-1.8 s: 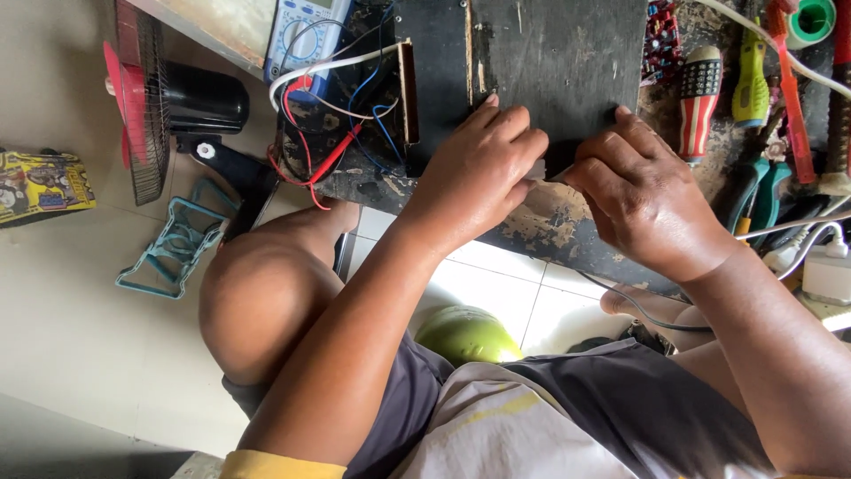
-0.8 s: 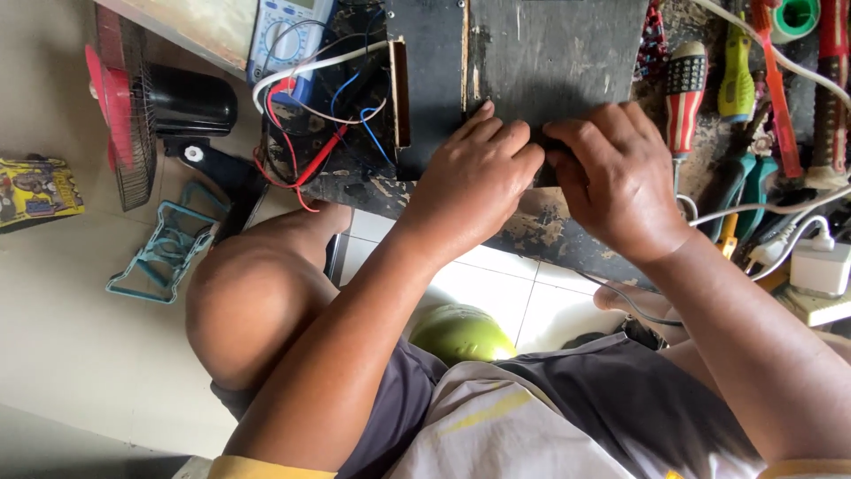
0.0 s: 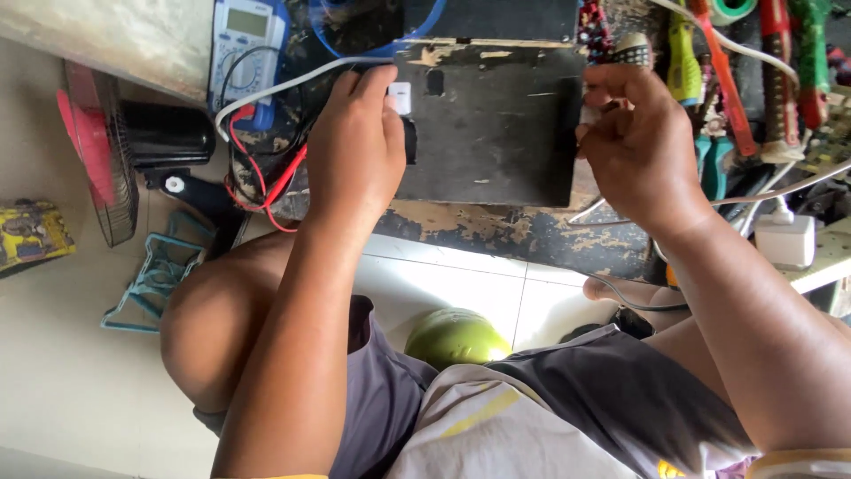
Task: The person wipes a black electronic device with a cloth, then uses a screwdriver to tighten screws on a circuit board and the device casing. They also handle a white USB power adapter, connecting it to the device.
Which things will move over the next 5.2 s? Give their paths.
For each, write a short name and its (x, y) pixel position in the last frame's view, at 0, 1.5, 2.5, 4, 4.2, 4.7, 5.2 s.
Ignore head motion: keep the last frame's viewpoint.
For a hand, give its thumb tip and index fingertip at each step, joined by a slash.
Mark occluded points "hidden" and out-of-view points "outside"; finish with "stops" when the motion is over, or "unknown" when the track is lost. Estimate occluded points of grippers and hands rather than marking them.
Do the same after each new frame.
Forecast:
black wooden electronic device box: (489, 100) (509, 115) (506, 117) (509, 118) (509, 119) (510, 114) (494, 115)
white USB power adapter: (399, 97) (416, 77) (423, 78) (430, 81) (432, 83) (428, 79) (408, 96)
left hand: (384, 102)/(395, 71) (418, 89)/(419, 51) (431, 92)/(427, 52) (437, 92)/(432, 54) (440, 92)/(435, 54) (435, 90)/(431, 55) (413, 106)/(404, 78)
right hand: (589, 134)/(588, 82) (578, 160)/(571, 127) (575, 144)/(573, 135) (550, 193)/(555, 185) (552, 192)/(556, 184) (552, 189)/(561, 190) (549, 189)/(556, 176)

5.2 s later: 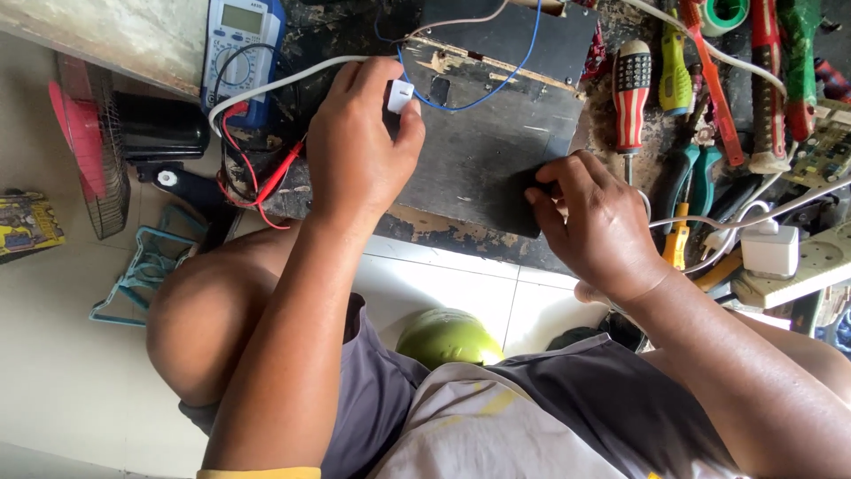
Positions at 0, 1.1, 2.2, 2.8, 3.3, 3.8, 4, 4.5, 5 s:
black wooden electronic device box: (485, 117) (460, 126) (470, 129) stops
white USB power adapter: (400, 96) (399, 146) (409, 143) stops
left hand: (405, 106)/(396, 77) (414, 155)/(374, 144) (432, 155)/(386, 147) stops
right hand: (539, 192)/(547, 179) (558, 138)/(557, 147) (564, 133)/(560, 138) (564, 133)/(565, 125) (567, 129)/(570, 130) (576, 124)/(575, 125) (572, 125)/(570, 119) (571, 119)/(572, 126) (562, 118)/(562, 108)

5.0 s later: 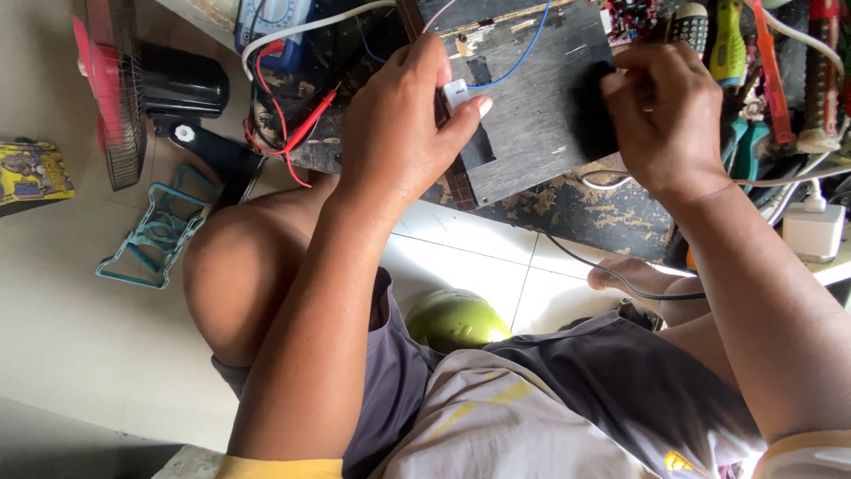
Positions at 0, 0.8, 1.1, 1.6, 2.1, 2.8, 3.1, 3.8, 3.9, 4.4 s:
strip of black tape: (602, 75) (612, 70) (603, 71) (604, 74) (612, 81) (605, 76) (618, 72) (614, 87) (614, 89) (610, 100)
white USB power adapter: (457, 94) (458, 95) (460, 92) (459, 92) (455, 95) (456, 95) (449, 99) (452, 50) stops
left hand: (481, 101)/(439, 84) (482, 108)/(440, 82) (483, 105)/(442, 81) (483, 106)/(442, 84) (481, 107)/(439, 80) (479, 106)/(440, 80) (469, 108)/(433, 84) (583, 168)/(591, 74) (585, 167)/(596, 71) (569, 164)/(588, 57)
right hand: (617, 76)/(617, 65) (631, 72)/(636, 74) (608, 75)/(616, 56) (632, 69)/(623, 75) (625, 69)/(619, 67) (624, 64)/(622, 67) (626, 53)/(625, 57) (581, 79)/(634, 120) (579, 82)/(643, 121) (606, 74)/(617, 111)

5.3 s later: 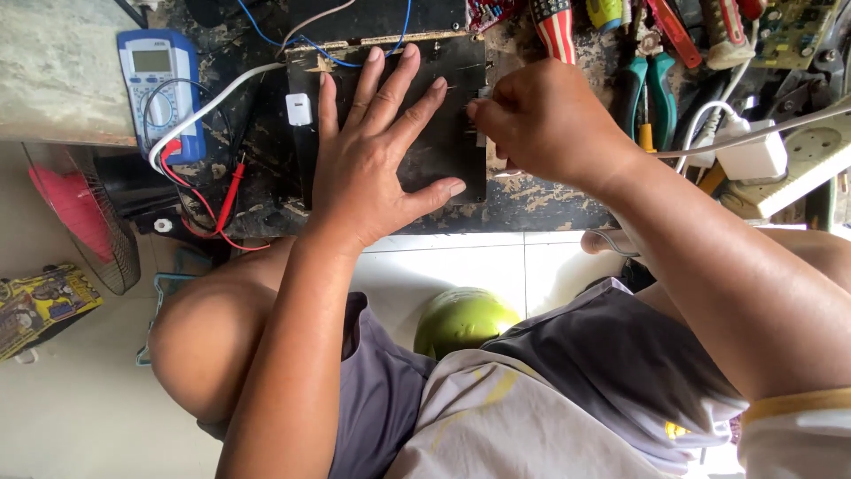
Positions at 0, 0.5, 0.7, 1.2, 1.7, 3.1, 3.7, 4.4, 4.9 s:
strip of black tape: (481, 122) (484, 115) (484, 116) (483, 118) (476, 119) (494, 135) (496, 117) (489, 124) (487, 117)
left hand: (462, 184)/(445, 83) (463, 182)/(445, 82) (462, 182)/(445, 81) (459, 182)/(442, 81) (444, 188)/(429, 82) (440, 190)/(436, 89) (445, 178)/(434, 80) (463, 224)/(449, 103) (453, 214)/(433, 110)
right hand: (469, 105)/(508, 144) (489, 108)/(478, 88) (463, 118)/(481, 109) (469, 110)/(501, 138) (468, 112)/(493, 140) (501, 138)/(499, 161) (514, 115)/(495, 128) (489, 132)/(496, 127) (494, 115)/(491, 128)

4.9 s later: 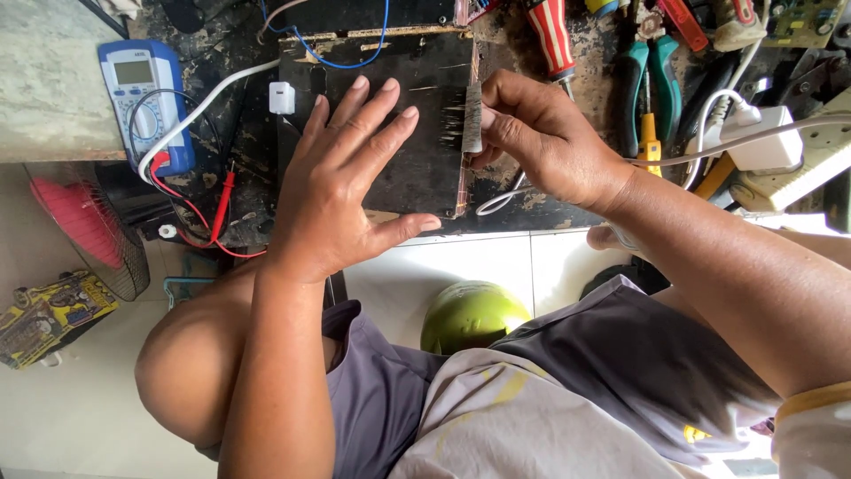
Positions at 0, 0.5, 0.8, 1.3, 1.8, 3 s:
strip of black tape: (473, 118) (467, 125) (471, 127) (472, 126) (465, 137) (441, 122)
left hand: (441, 221)/(416, 115) (462, 220)/(435, 122) (468, 218)/(447, 125) (468, 219)/(470, 139) (464, 221)/(466, 158) (282, 112)/(269, 81)
right hand: (480, 117)/(478, 129) (470, 129)/(491, 132) (468, 131)/(497, 134) (467, 103)/(486, 135) (445, 113)/(474, 140) (465, 142)/(469, 99)

